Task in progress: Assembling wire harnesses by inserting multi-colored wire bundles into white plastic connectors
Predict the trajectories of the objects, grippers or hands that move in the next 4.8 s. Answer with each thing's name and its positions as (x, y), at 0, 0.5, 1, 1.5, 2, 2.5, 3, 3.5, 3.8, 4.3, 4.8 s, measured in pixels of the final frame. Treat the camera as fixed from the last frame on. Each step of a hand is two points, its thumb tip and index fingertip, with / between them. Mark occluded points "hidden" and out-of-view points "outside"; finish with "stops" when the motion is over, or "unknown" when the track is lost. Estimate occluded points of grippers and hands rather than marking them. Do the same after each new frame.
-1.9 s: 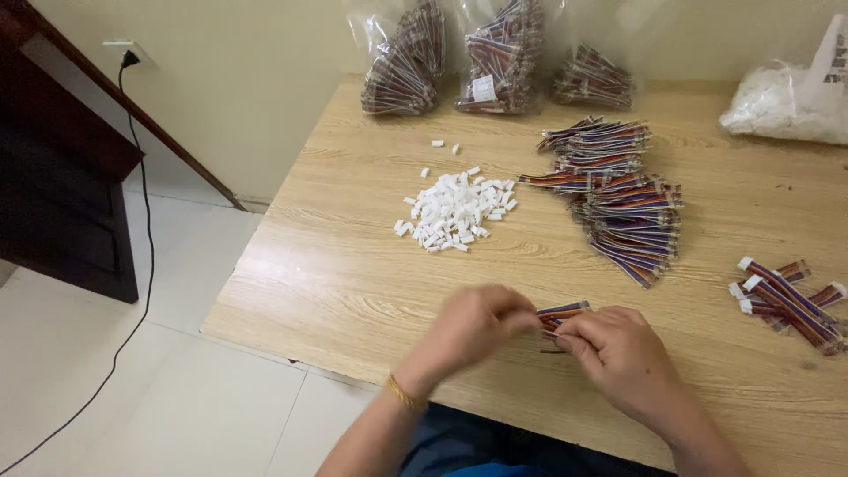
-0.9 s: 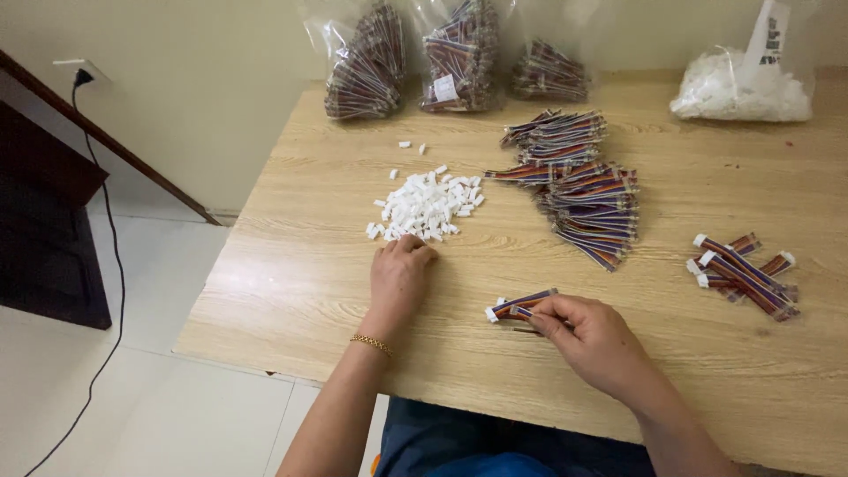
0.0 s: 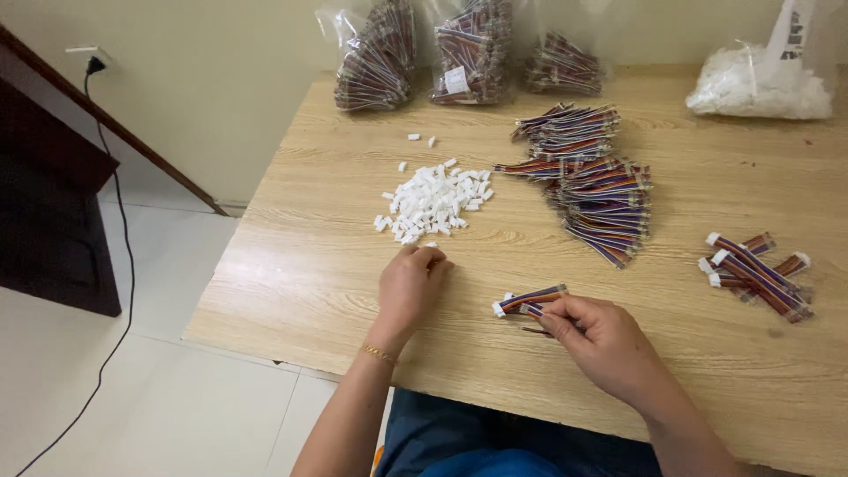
white plastic connector: hidden (486, 283) (495, 292) (519, 315) (506, 304) (515, 312) (516, 311) (514, 313) (517, 311) stops
left hand: (445, 263)/(442, 262) (484, 287)/(494, 271) (496, 304)/(499, 282) (521, 324)/(524, 303) (503, 307)/(513, 287) (508, 315)/(522, 293) (509, 314)/(523, 293) (509, 315)/(518, 296) (513, 314)/(522, 296) stops

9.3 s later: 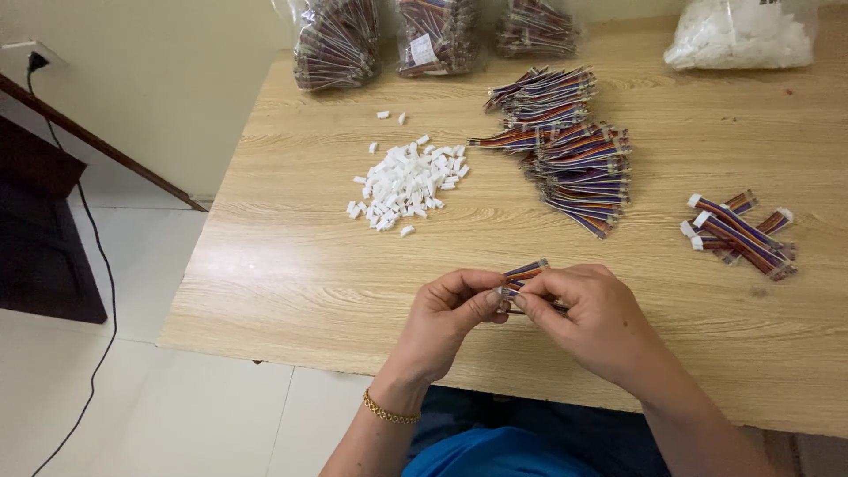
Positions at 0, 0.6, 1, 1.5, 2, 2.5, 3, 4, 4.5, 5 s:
multi-colored wire bundle: (518, 295) (520, 299) (519, 296) (517, 295) (516, 296) (516, 297) (521, 299) (516, 296) (515, 297) (510, 278)
white plastic connector: (504, 293) (503, 296) (504, 295) (504, 293) (500, 292) (501, 293) (505, 298) (504, 295) (502, 296) (497, 276)
right hand: (521, 296)/(525, 309) (522, 301)/(524, 311) (523, 301)/(530, 314) (521, 298)/(525, 307) (521, 301)/(524, 307) (521, 302)/(522, 310) (526, 295)/(532, 306) (519, 293)/(528, 304) (511, 298)/(527, 310) (513, 280)/(520, 291)

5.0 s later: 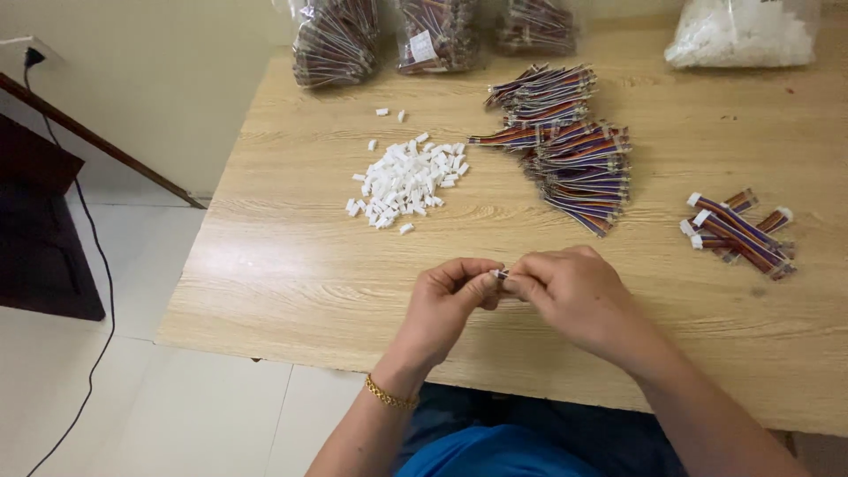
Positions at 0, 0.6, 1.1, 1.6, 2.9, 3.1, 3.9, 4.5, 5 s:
left hand: (496, 278)/(499, 268) (485, 276)/(490, 275) (484, 272)/(486, 279) (483, 272)/(483, 259) (485, 278)/(493, 272) stops
right hand: (512, 278)/(519, 290) (530, 283)/(533, 296) (514, 275)/(512, 267) (514, 284)/(514, 292) (512, 298)/(523, 307) (513, 297)/(526, 308) (512, 299)/(523, 309) (517, 295)/(526, 311) (519, 294)/(530, 310)

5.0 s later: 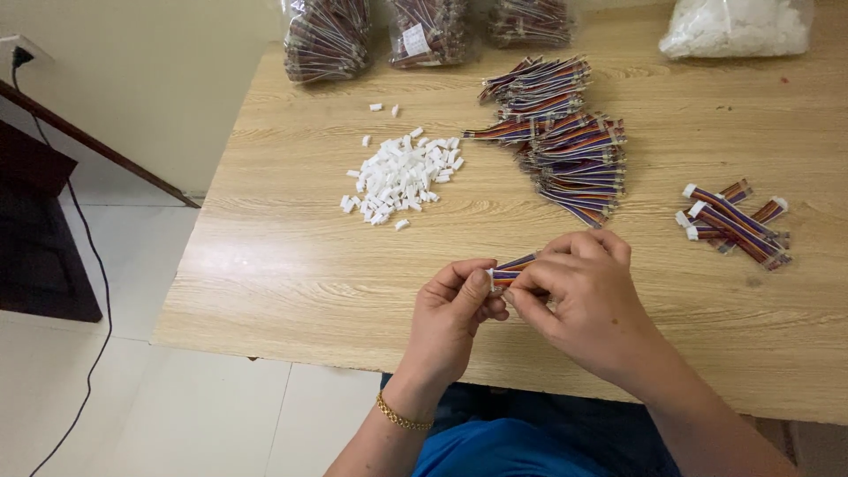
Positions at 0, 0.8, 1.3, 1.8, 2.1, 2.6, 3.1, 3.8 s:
multi-colored wire bundle: (509, 278) (512, 279) (510, 274) (521, 282) (517, 274) (517, 270) (518, 274) (527, 278)
left hand: (483, 275)/(493, 267) (495, 281)/(502, 273) (497, 281)/(500, 274) (480, 270)/(480, 264) (475, 268)/(476, 261) (479, 278)/(486, 267) (479, 293)/(486, 282) (491, 269)/(486, 242)
right hand: (514, 287)/(526, 303) (514, 294)/(523, 303) (508, 292)/(516, 299) (609, 167)/(609, 159) (598, 114)/(614, 115) (588, 138)/(607, 130) (589, 160)/(593, 138) (614, 129)/(611, 123)

